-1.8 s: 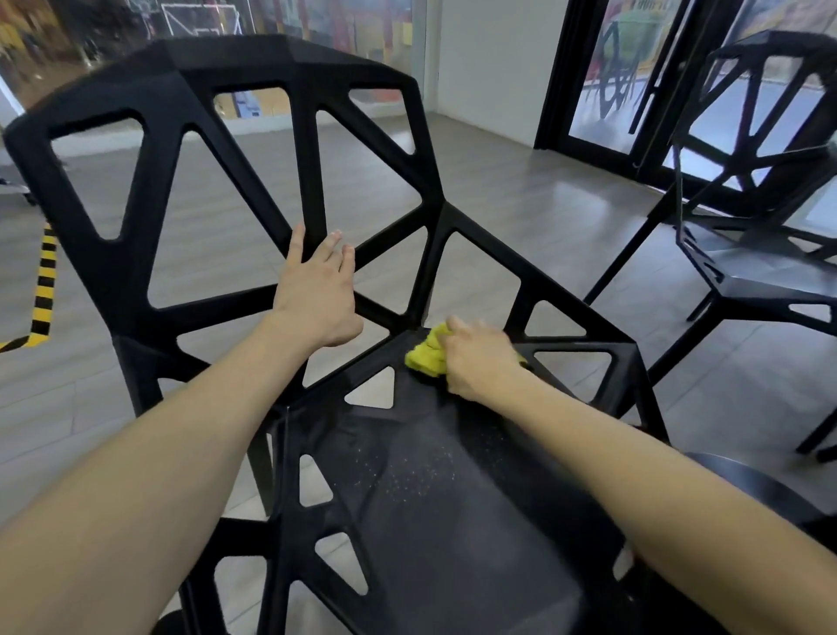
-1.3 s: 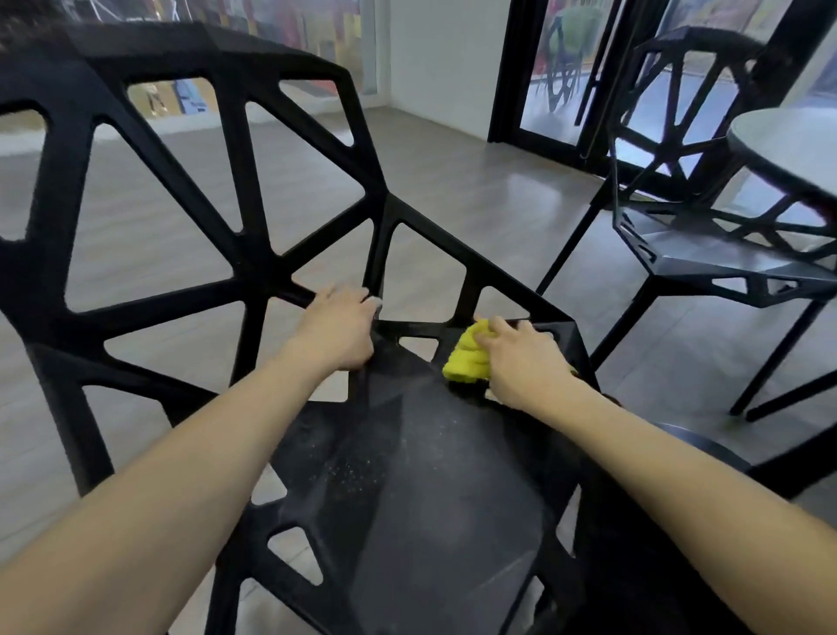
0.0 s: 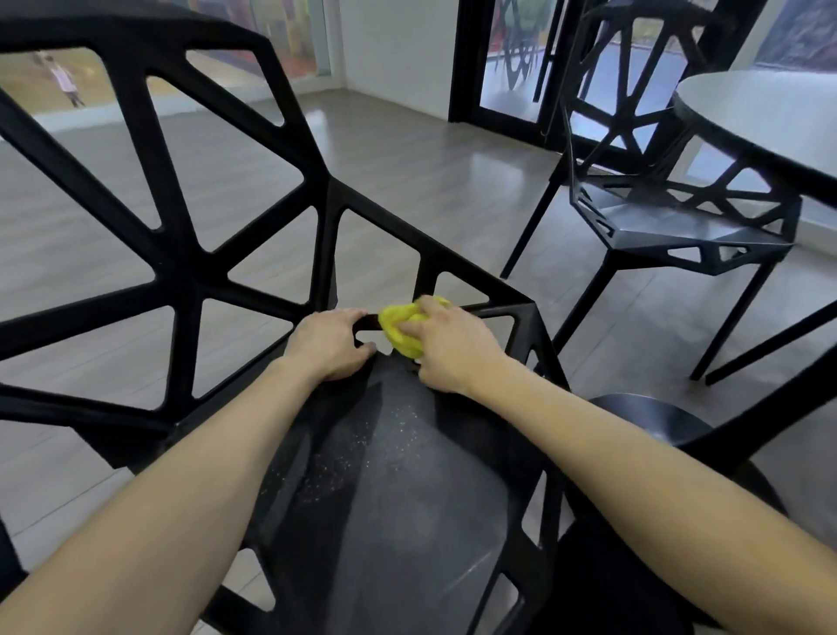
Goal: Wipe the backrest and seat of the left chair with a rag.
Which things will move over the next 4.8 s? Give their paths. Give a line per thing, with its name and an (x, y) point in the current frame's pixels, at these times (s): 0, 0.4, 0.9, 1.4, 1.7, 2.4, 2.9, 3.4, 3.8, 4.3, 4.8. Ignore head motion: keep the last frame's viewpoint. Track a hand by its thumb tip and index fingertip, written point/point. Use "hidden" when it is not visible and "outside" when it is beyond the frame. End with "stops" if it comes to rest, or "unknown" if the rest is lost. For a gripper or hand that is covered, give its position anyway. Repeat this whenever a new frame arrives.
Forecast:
yellow cleaning rag: (404, 327) (415, 349) (477, 400) (508, 420) (470, 425) (360, 341) (285, 283) (320, 360) (268, 414) (239, 428) (310, 370)
left hand: (375, 341)/(370, 312) (391, 343)/(362, 320) (394, 346)/(367, 323) (393, 346)/(366, 324) (394, 346)/(368, 320) (333, 352)/(340, 317) (286, 280)/(272, 261) (200, 373)/(193, 363) (97, 332)/(73, 332) (85, 345)/(72, 336) (95, 332)/(75, 331)
right hand: (422, 361)/(409, 333) (425, 375)/(422, 350) (501, 419)/(468, 403) (535, 436)/(503, 405) (494, 429)/(466, 402) (367, 347)/(357, 327) (296, 264)/(298, 238) (374, 361)/(353, 353) (216, 463)/(217, 410) (248, 447)/(233, 401) (323, 389)/(304, 350)

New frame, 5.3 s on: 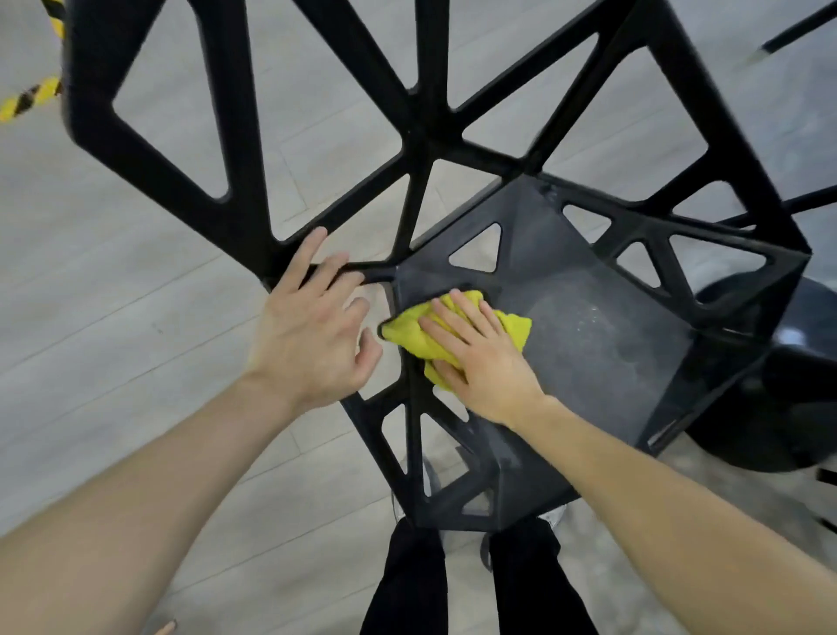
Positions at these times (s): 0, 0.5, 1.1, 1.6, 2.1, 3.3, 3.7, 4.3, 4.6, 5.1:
yellow cleaning rag: (447, 335) (457, 356) (437, 321) (429, 318) (439, 365) (450, 350) (534, 457) (460, 409) (489, 447) (529, 476)
left hand: (364, 327)/(355, 302) (365, 332)/(351, 326) (366, 340)/(352, 328) (367, 342)/(352, 328) (368, 339)/(349, 329) (401, 400)/(376, 382) (396, 400)/(370, 386) (395, 400)/(370, 384) (397, 397)/(366, 383) (415, 429)/(383, 412)
right hand: (435, 352)/(426, 311) (437, 365)/(434, 328) (412, 321)/(417, 289) (406, 326)/(407, 290) (420, 365)/(423, 324) (427, 343)/(450, 299) (506, 458)/(519, 416) (439, 408)/(449, 367) (482, 458)/(472, 417) (515, 479)/(503, 440)

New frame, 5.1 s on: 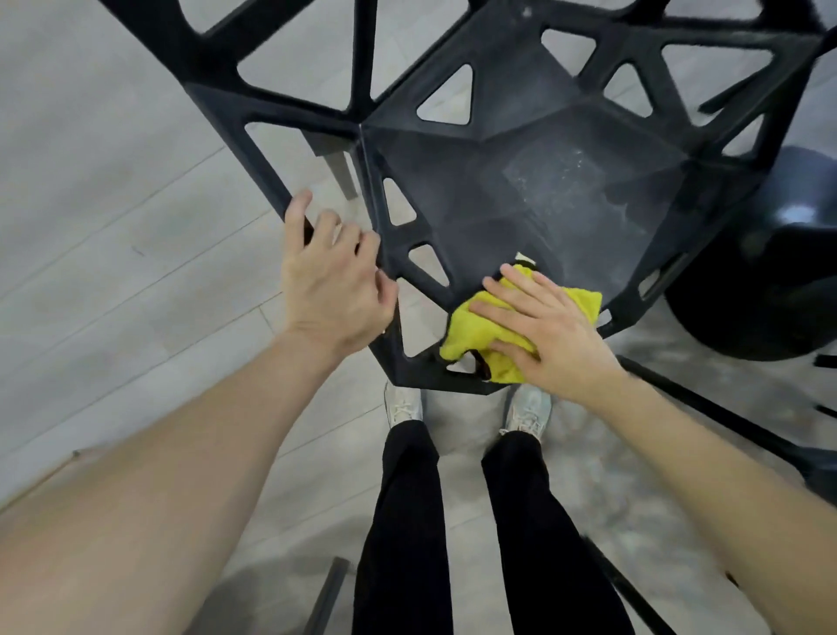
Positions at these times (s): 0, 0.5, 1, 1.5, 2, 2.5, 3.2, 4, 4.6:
yellow cleaning rag: (507, 327) (518, 322) (443, 375) (443, 360) (551, 326) (494, 336) (514, 335) (483, 333) (479, 305)
left hand: (382, 271)/(351, 264) (367, 268)/(352, 263) (342, 271)/(328, 262) (342, 270)/(330, 265) (380, 314)/(369, 303) (394, 343)/(376, 344) (439, 373)/(451, 346) (474, 340)/(466, 299) (367, 270)/(360, 257)
right hand: (494, 332)/(480, 294) (497, 318)/(514, 281) (413, 382)/(423, 339) (425, 359)/(432, 321) (524, 319)/(553, 288) (467, 333)/(491, 295) (515, 363)/(537, 327) (505, 340)/(511, 327) (528, 379)/(545, 357)

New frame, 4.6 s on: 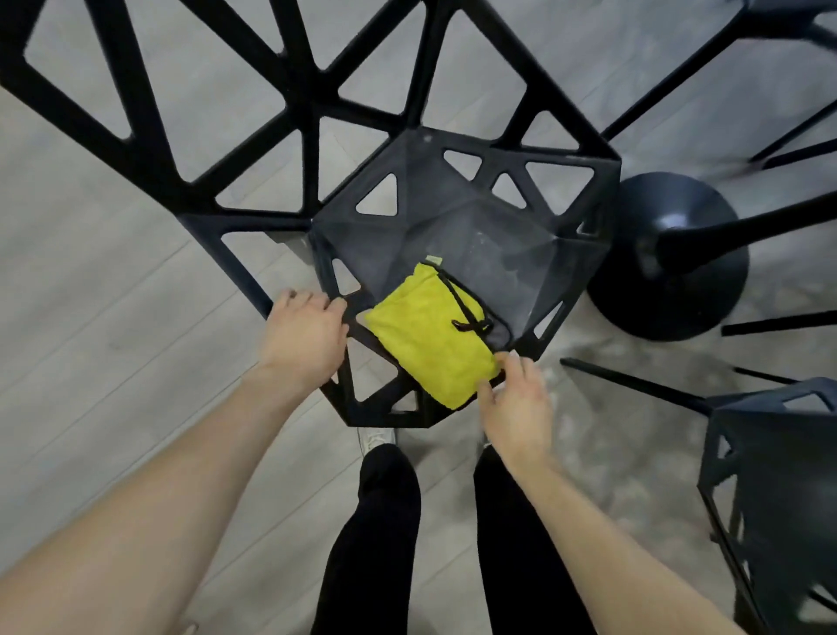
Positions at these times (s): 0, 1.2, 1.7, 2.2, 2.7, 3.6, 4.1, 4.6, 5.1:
yellow cleaning rag: (434, 334) (493, 209) (453, 201) (379, 239) (358, 234) (479, 290) (461, 302) (482, 293) (499, 253)
left hand: (341, 323)/(333, 313) (324, 328)/(300, 333) (320, 335)/(300, 339) (319, 337)/(302, 338) (321, 338)/(304, 339) (324, 333)/(304, 336) (335, 331)/(311, 334) (370, 330)/(348, 300) (407, 293)/(393, 216)
right hand: (484, 384)/(494, 365) (465, 218)/(468, 175) (427, 215)/(426, 171) (368, 249)/(357, 209) (343, 261)/(322, 232) (467, 313)/(461, 273) (441, 323)/(447, 280) (458, 305)/(472, 264) (477, 261)/(494, 223)

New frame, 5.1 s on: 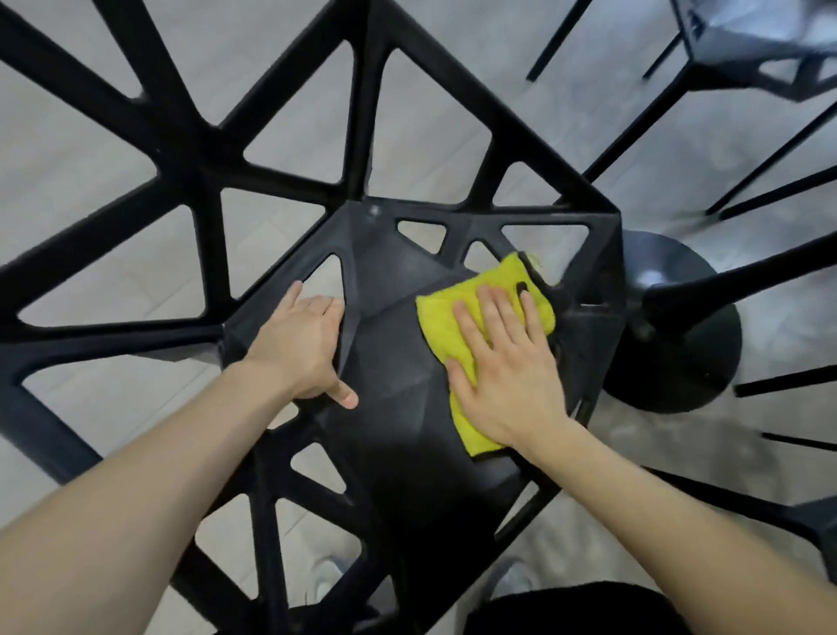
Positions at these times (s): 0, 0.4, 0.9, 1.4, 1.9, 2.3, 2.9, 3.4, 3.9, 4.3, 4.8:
yellow cleaning rag: (481, 340) (523, 368) (496, 400) (435, 384) (393, 295) (299, 347) (342, 415) (436, 324) (514, 297) (599, 291) (586, 338)
left hand: (364, 409)/(338, 307) (360, 403)/(354, 323) (359, 403)/(352, 326) (290, 319)/(308, 282) (210, 349)/(197, 327) (183, 347)/(188, 317) (236, 345)/(207, 319) (413, 387)/(385, 308) (420, 444)/(389, 306) (428, 448)/(389, 304) (420, 430)/(387, 314)
right hand: (455, 355)/(469, 302) (505, 388)/(511, 335) (474, 424)/(468, 368) (437, 428)/(424, 359) (382, 331)/(380, 276) (280, 376)/(271, 322) (335, 458)/(321, 396) (411, 354)/(420, 296) (486, 320)/(495, 274) (573, 293)/(601, 244) (577, 344)/(594, 305)

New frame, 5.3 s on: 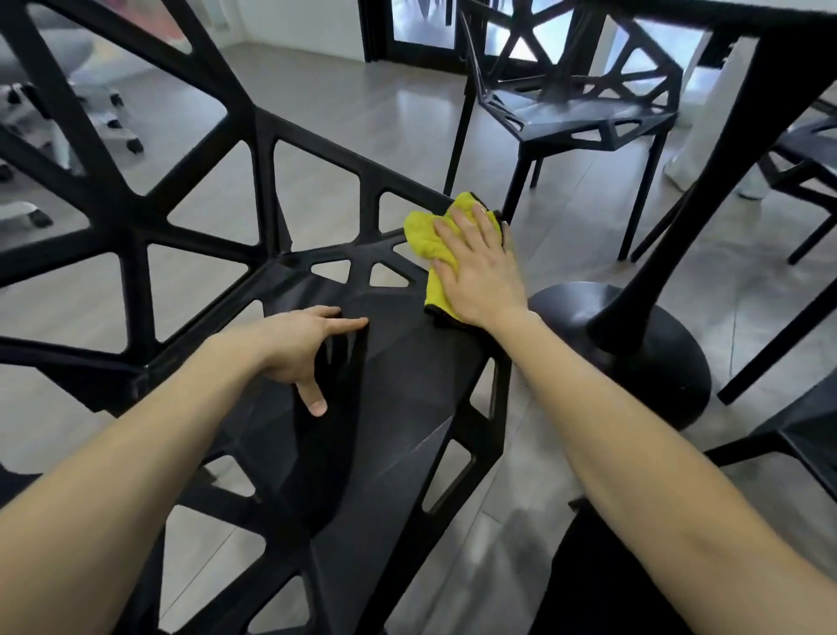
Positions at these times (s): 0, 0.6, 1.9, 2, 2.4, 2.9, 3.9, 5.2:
yellow cleaning rag: (449, 251) (454, 321) (278, 307) (270, 305) (293, 431) (338, 410) (288, 443) (371, 412)
left hand: (322, 424)/(369, 314) (321, 425)/(365, 318) (142, 446)/(107, 439) (133, 466)/(79, 472) (129, 411)/(72, 433) (88, 471)/(68, 526) (85, 429)/(75, 475) (307, 454)/(306, 441)
right hand: (440, 256)/(447, 222) (426, 334)/(426, 302) (241, 326)/(255, 286) (233, 328)/(248, 287) (253, 469)/(270, 406) (293, 438)/(315, 376) (256, 460)/(265, 404) (340, 433)/(351, 383)

